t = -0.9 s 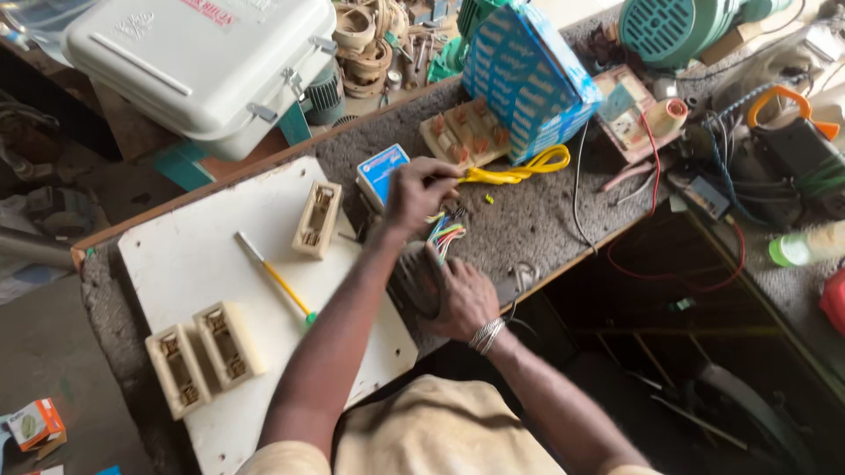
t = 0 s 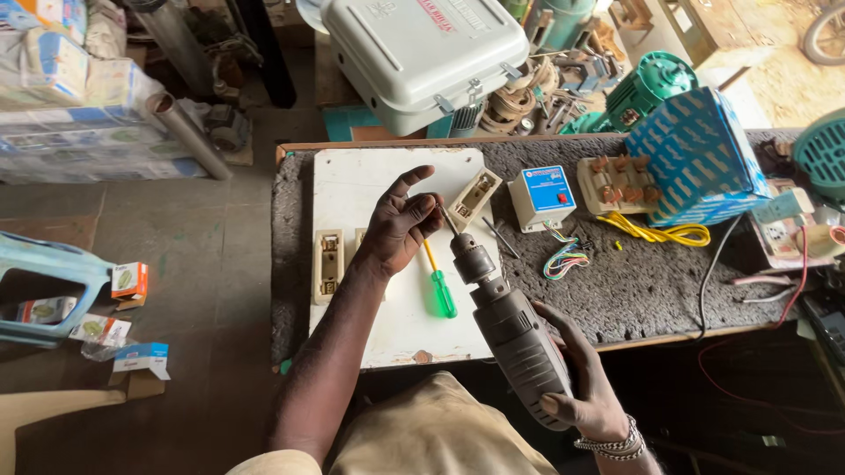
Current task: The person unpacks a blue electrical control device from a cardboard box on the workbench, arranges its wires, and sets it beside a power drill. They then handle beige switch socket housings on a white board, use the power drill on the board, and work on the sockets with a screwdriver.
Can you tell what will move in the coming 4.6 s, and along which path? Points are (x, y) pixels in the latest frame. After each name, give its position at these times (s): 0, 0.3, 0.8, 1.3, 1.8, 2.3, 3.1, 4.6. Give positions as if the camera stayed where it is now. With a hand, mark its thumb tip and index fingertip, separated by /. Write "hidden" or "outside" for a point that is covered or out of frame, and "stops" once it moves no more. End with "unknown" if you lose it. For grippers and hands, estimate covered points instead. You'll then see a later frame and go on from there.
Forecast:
dark gray power drill: (518, 340) (500, 338) (497, 344) (498, 320) (466, 234) (400, 211) (398, 224) (389, 217)
left hand: (430, 199)/(431, 168) (418, 204)/(419, 178) (414, 212)/(417, 198) (489, 376)/(490, 279) (499, 290)/(475, 194) (409, 223)/(404, 183) (379, 197)/(373, 205) (371, 202)/(371, 199)
right hand: (547, 403)/(539, 305) (533, 400)/(519, 305) (527, 399)/(512, 307) (531, 375)/(519, 284) (541, 334)/(517, 178) (427, 244)/(391, 179) (404, 251)/(388, 167) (391, 255)/(378, 204)

